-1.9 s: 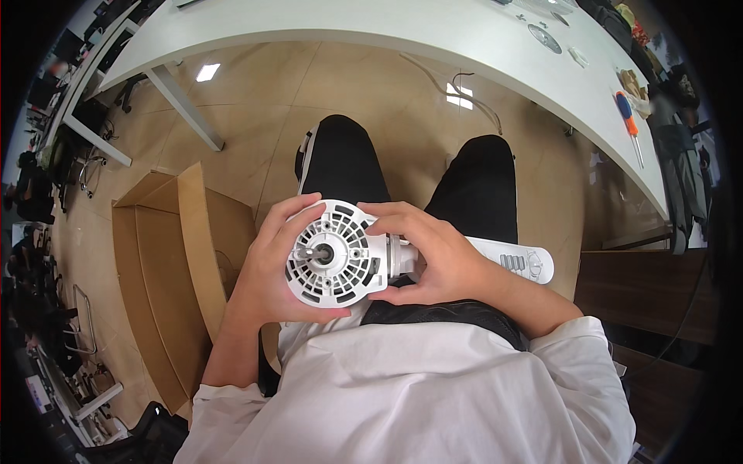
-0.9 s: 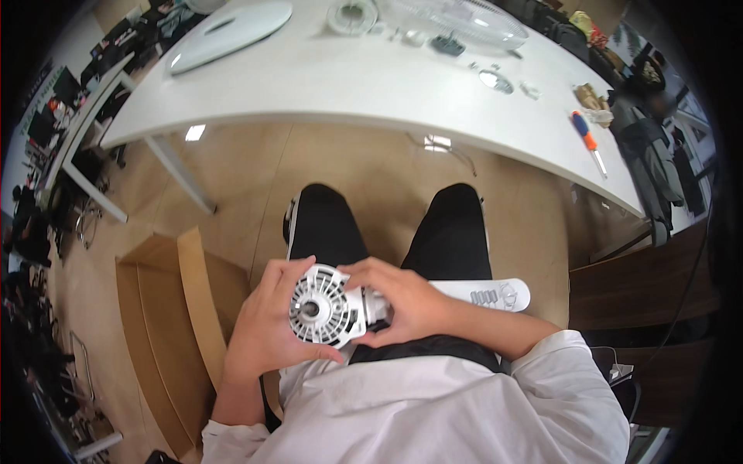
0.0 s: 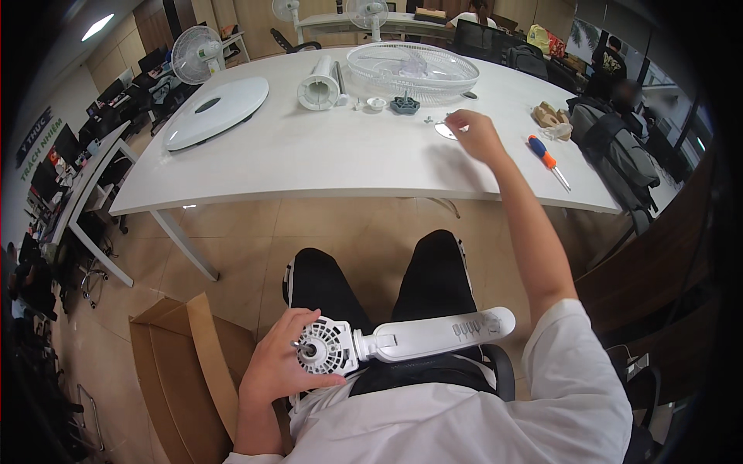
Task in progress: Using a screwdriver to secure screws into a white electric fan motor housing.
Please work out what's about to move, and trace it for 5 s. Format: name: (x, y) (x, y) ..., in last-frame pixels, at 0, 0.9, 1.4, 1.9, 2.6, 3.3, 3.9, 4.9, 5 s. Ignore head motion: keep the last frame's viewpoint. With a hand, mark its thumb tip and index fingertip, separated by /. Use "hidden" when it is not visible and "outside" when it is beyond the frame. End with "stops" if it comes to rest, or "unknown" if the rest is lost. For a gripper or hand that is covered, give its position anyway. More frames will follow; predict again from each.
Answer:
white fan motor housing with control column: (329, 347) (326, 352) (327, 349) (378, 332) (415, 303) stops
blue and orange screwdriver: (549, 161) (549, 161) (549, 161) (549, 161) (549, 161) (549, 161) (545, 161) (458, 107) (458, 105)
left hand: (342, 381)/(319, 316) (340, 387)/(317, 319) (339, 386)/(320, 316) (369, 344)/(388, 291) (470, 139)/(465, 143) (442, 118)/(443, 121) (446, 120)/(448, 116) (404, 94)/(418, 86) (403, 93)/(419, 86)
right hand: (448, 127)/(447, 121) (454, 116)/(453, 115) (459, 116)/(458, 112) (508, 150)/(508, 143) (502, 186)/(504, 181) (524, 172)/(527, 167) (540, 168)/(546, 161) (455, 119)/(463, 118) (452, 119)/(462, 118)

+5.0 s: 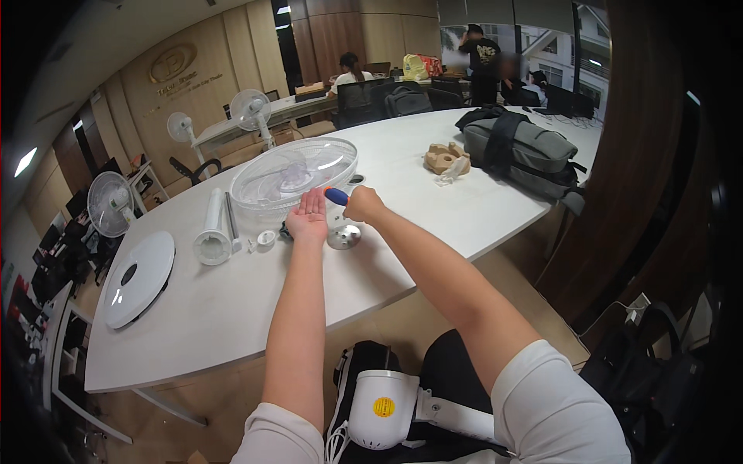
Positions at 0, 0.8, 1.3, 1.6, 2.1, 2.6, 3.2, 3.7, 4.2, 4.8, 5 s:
white fan motor housing with control column: (384, 408) (384, 408) (384, 408) (384, 408) (384, 408) (384, 408) (384, 408) (384, 408) (365, 416) outside outside
blue and orange screwdriver: (345, 200) (331, 204) (327, 214) (328, 213) (337, 221) (303, 318) (313, 325) (383, 333) (399, 374) (376, 441) (380, 441)
left hand: (292, 208)/(304, 193) (282, 217)/(294, 202) (284, 216)/(296, 201) (283, 214)/(295, 199) (280, 227)/(296, 213) (289, 314)/(303, 299) (300, 313)/(312, 299) (317, 356)/(331, 367) (339, 369)/(349, 385) outside/(323, 440) outside/(319, 444)
right hand: (345, 215)/(354, 208) (338, 215)/(341, 210) (336, 220)/(339, 214) (335, 220)/(339, 214) (340, 231)/(344, 227) (306, 329)/(305, 316) (312, 334)/(314, 320) (374, 344)/(377, 336) (390, 379)/(397, 381) (370, 448)/(378, 435) (373, 447)/(380, 437)

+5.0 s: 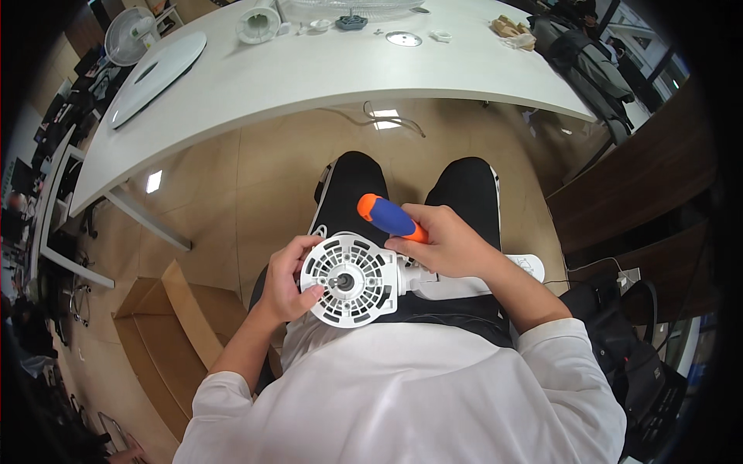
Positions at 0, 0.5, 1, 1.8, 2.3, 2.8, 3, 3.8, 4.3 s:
white fan motor housing with control column: (351, 280) (343, 289) (335, 283) (324, 279) (331, 271) (331, 262) (327, 265) (334, 261) (341, 259)
blue and orange screwdriver: (410, 231) (404, 237) (389, 234) (374, 233) (386, 224) (393, 265) (390, 266) (375, 260) (379, 260)
left hand: (324, 286)/(321, 242) (318, 298)/(316, 257) (313, 296)/(309, 257) (299, 297)/(291, 246) (350, 324)/(338, 246) (351, 319)/(338, 241) (342, 304)/(331, 235) (350, 73)/(334, 77) (351, 78)/(336, 77)
right hand: (390, 248)/(399, 241) (379, 255)/(384, 242) (365, 252)/(371, 240) (357, 243)/(357, 226) (368, 229)/(370, 218) (370, 273)/(363, 259) (368, 274)/(357, 261) (361, 265)/(352, 252) (365, 266)/(355, 252)

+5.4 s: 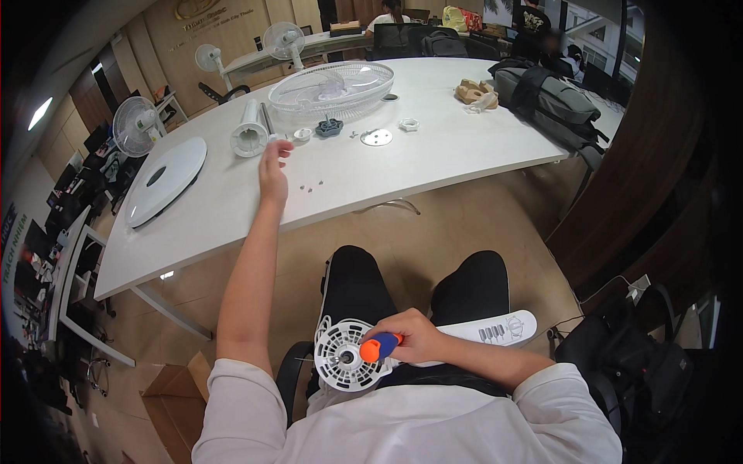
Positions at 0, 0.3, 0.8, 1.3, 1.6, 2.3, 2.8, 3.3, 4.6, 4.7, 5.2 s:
blue and orange screwdriver: (388, 342) (398, 313) (400, 300) (425, 293) (426, 277) (420, 278) (423, 280) (418, 293) stops
small silver screw: hidden hidden (377, 313) (364, 313) (366, 309) (368, 309) (366, 311) (366, 329) (358, 331) stops
left hand: (278, 145)/(290, 147) (319, 266)/(323, 266) (376, 320)/(377, 306) (362, 316)/(363, 309) (362, 312)/(359, 305) (366, 315)/(362, 311) (363, 315)/(359, 308) (361, 337)/(357, 331) (361, 343)/(354, 329) (359, 343)/(355, 325) (352, 403)/(342, 330)
right hand: (374, 350)/(366, 339) (372, 332)/(372, 323) (373, 314)/(373, 314) (422, 275)/(394, 285) (444, 254)/(415, 270) (435, 257)/(410, 272) (439, 261)/(406, 275) (434, 285)/(401, 292) (425, 297)/(404, 284) (425, 297)/(404, 285) (432, 290)/(406, 283)

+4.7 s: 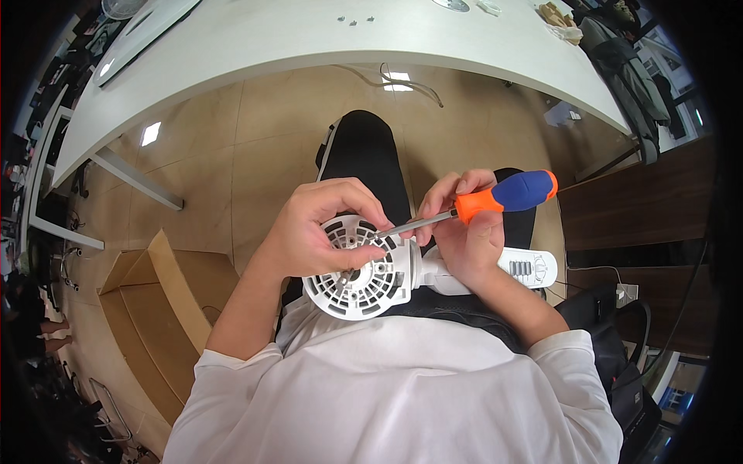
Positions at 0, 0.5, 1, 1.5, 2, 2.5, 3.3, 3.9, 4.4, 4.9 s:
white fan motor housing with control column: (359, 271) (358, 267) (352, 265) (352, 263) (349, 263) (349, 261) (346, 257) (352, 263) (358, 263) (356, 270)
blue and orange screwdriver: (475, 204) (476, 201) (468, 198) (392, 160) (334, 194) (335, 197) (347, 188) (412, 135) (408, 149) (415, 199)
small silver screw: (375, 237) (377, 236) (371, 238) (316, 245) (280, 262) (282, 257) (286, 251) (345, 209) (356, 210) (334, 244)
left hand: (373, 251)/(374, 224) (343, 327)/(351, 226) (337, 320)/(343, 228) (335, 317)/(341, 228) (334, 319)/(336, 230) (334, 316)/(339, 216) (334, 311)/(339, 209) (339, 317)/(340, 224) (345, 317)/(346, 225) (345, 321)/(346, 229)
right hand: (496, 218)/(460, 187) (506, 211)/(463, 184) (503, 203)/(455, 179) (426, 150)/(374, 149) (335, 221)/(322, 185) (328, 234)/(319, 192) (349, 217)/(333, 181) (444, 114)/(397, 127) (436, 120)/(398, 141) (447, 220)/(399, 175)

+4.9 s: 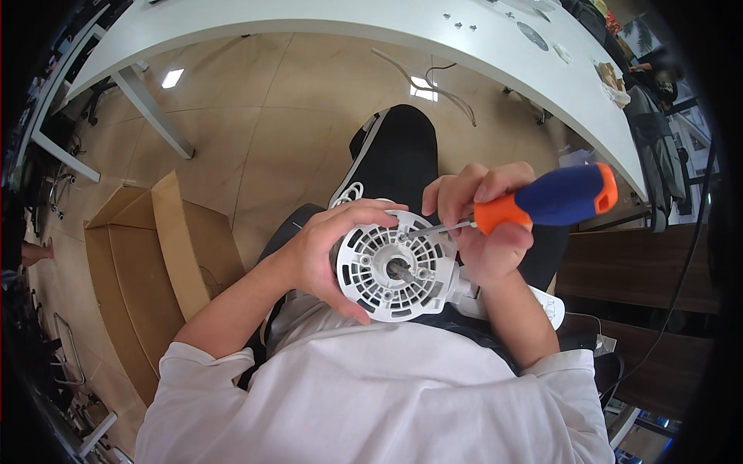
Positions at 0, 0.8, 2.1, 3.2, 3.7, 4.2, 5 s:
blue and orange screwdriver: (502, 215) (453, 233) (434, 194) (419, 194) (410, 198) (417, 181) (399, 176)
left hand: (367, 317)/(397, 223) (363, 318)/(393, 220) (398, 233)/(408, 219) (366, 230)/(397, 214) (392, 238)/(414, 212) (372, 227)/(399, 209) (380, 227)/(404, 209)
right hand: (536, 244)/(484, 186) (406, 285)/(421, 215) (493, 219)/(452, 89) (418, 258)/(414, 162) (356, 228)/(428, 144) (402, 206)/(432, 118) (363, 210)/(431, 126)

